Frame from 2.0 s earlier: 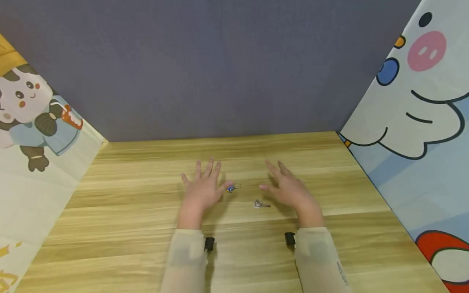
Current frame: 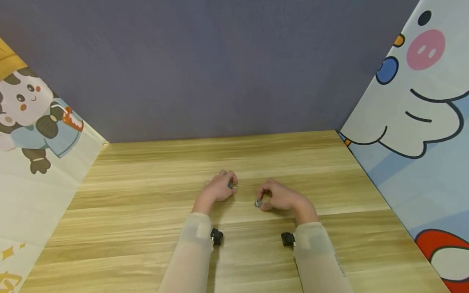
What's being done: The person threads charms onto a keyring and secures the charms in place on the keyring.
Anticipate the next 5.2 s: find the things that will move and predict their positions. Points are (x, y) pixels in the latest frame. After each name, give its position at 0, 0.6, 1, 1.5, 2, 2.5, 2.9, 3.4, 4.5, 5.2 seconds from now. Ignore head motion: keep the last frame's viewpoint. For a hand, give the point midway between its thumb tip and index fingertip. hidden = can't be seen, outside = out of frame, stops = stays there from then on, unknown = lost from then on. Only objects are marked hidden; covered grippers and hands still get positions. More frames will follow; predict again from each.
blue charm with ring: (231, 186) (231, 186) (228, 184) (234, 183) (242, 179) (242, 178) (243, 179) (240, 181) (246, 184) (249, 190)
silver key with ring: (259, 203) (257, 203) (258, 204) (259, 204) (260, 202) (262, 178) (263, 178) (262, 172) (261, 181) (255, 187)
left hand: (239, 189) (239, 192) (239, 187) (235, 178) (237, 174) (240, 173) (241, 174) (241, 173) (246, 180) (247, 183)
right hand: (262, 206) (257, 205) (260, 207) (262, 208) (258, 200) (265, 177) (267, 179) (265, 174) (259, 173) (254, 181)

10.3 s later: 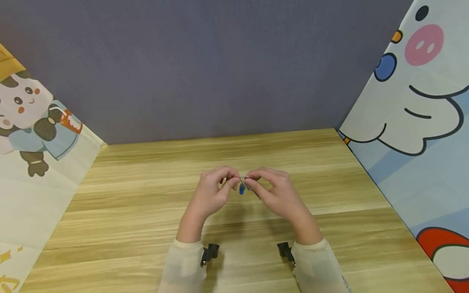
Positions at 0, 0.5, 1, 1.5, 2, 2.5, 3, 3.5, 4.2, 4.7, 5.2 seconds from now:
blue charm with ring: (242, 188) (242, 191) (244, 190) (248, 186) (251, 189) (249, 188) (250, 184) (247, 189) (251, 185) stops

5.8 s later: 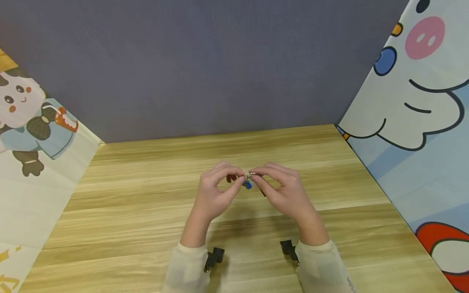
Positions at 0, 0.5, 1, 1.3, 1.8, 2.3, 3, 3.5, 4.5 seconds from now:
blue charm with ring: (248, 184) (250, 187) (249, 187) (247, 186) (243, 184) (237, 190) (226, 181) (221, 184) (228, 182)
left hand: (246, 179) (248, 180) (250, 179) (247, 180) (244, 179) (240, 178) (236, 183) stops
right hand: (252, 178) (254, 180) (253, 178) (252, 178) (255, 177) (254, 177) (262, 180) (256, 193) (259, 182)

